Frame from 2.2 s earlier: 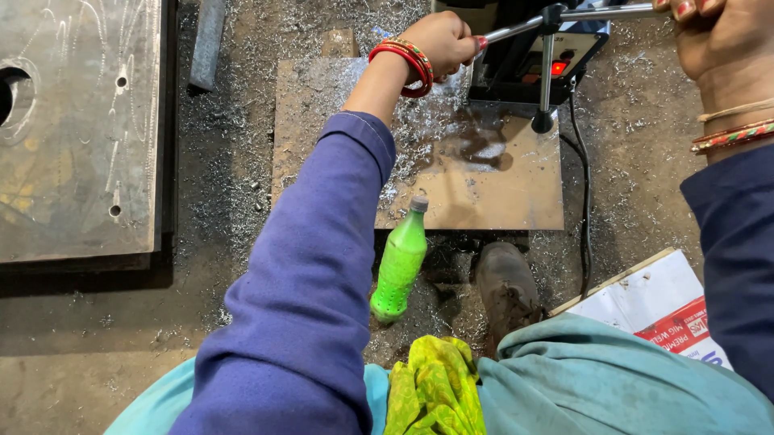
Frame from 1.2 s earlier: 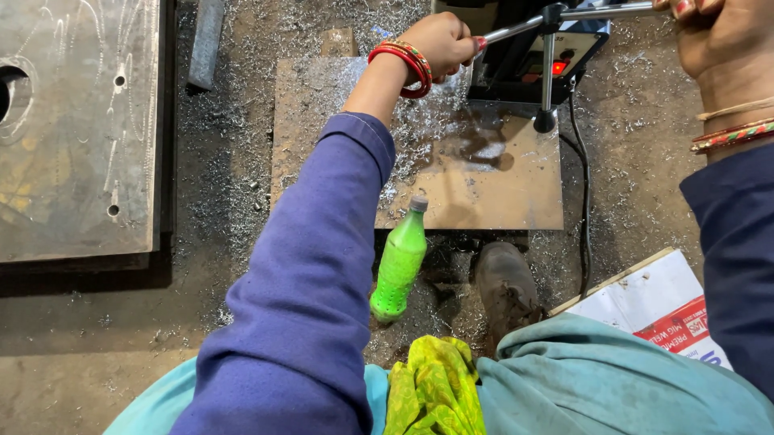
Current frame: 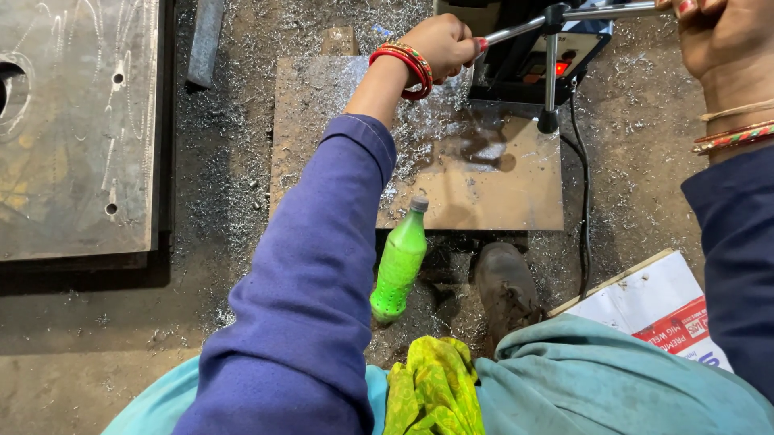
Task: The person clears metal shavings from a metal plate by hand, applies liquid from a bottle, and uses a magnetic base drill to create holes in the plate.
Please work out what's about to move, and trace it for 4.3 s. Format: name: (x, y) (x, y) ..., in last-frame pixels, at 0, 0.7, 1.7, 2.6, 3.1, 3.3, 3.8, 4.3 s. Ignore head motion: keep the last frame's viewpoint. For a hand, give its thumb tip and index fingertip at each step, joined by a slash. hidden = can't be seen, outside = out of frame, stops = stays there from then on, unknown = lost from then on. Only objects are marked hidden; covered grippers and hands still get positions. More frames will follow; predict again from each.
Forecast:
green plastic bottle: (400, 262) (400, 262) (400, 262) (400, 262) (400, 262) (400, 262) (401, 263) (419, 257)
left hand: (483, 40)/(463, 63) (483, 42)/(464, 63) (480, 42)/(465, 64) (485, 61)/(458, 68) stops
right hand: outside/(721, 22) outside/(718, 20) outside/(711, 6) (722, 0)/outside (433, 303)/(433, 285) (418, 300)/(409, 272) (402, 290)/(399, 276) (428, 269)/(421, 256)

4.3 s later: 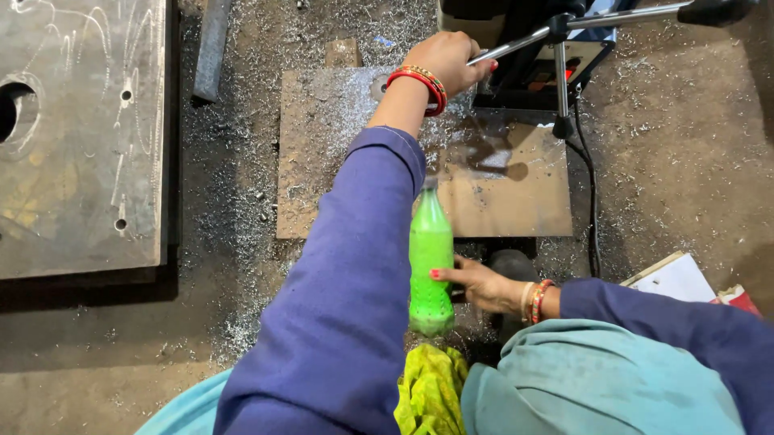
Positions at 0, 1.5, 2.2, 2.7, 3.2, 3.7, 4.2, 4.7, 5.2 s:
green plastic bottle: (431, 259) (469, 251) (470, 248) (467, 250) (456, 256) (425, 270) stops
right hand: (436, 273)/(429, 260) (467, 253)/(464, 247) (468, 251)/(464, 245) (466, 252)/(462, 245) (453, 271)/(459, 253) (429, 289)/(442, 275) (454, 268)/(459, 270) (749, 16)/(719, 25) (638, 7)/(643, 20)

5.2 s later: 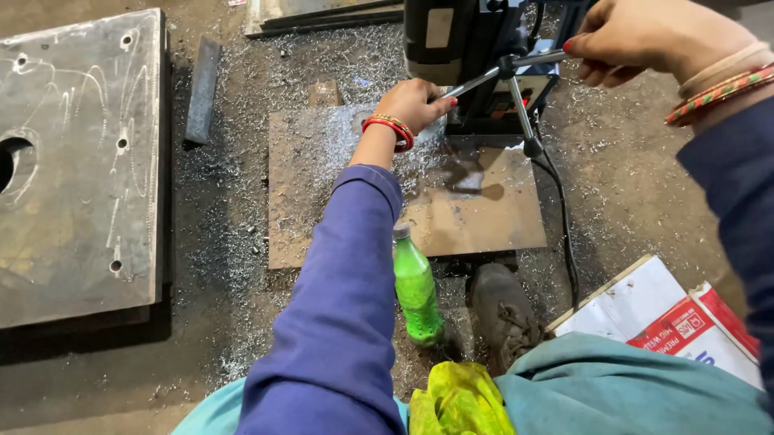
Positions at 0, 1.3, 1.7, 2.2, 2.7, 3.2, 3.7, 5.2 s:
right hand: (572, 40)/(579, 50) (568, 37)/(563, 41) (566, 33)/(566, 44) (560, 35)/(564, 53) (558, 37)/(562, 49) (565, 40)/(566, 53) (566, 40)/(568, 52) (565, 36)/(572, 45)

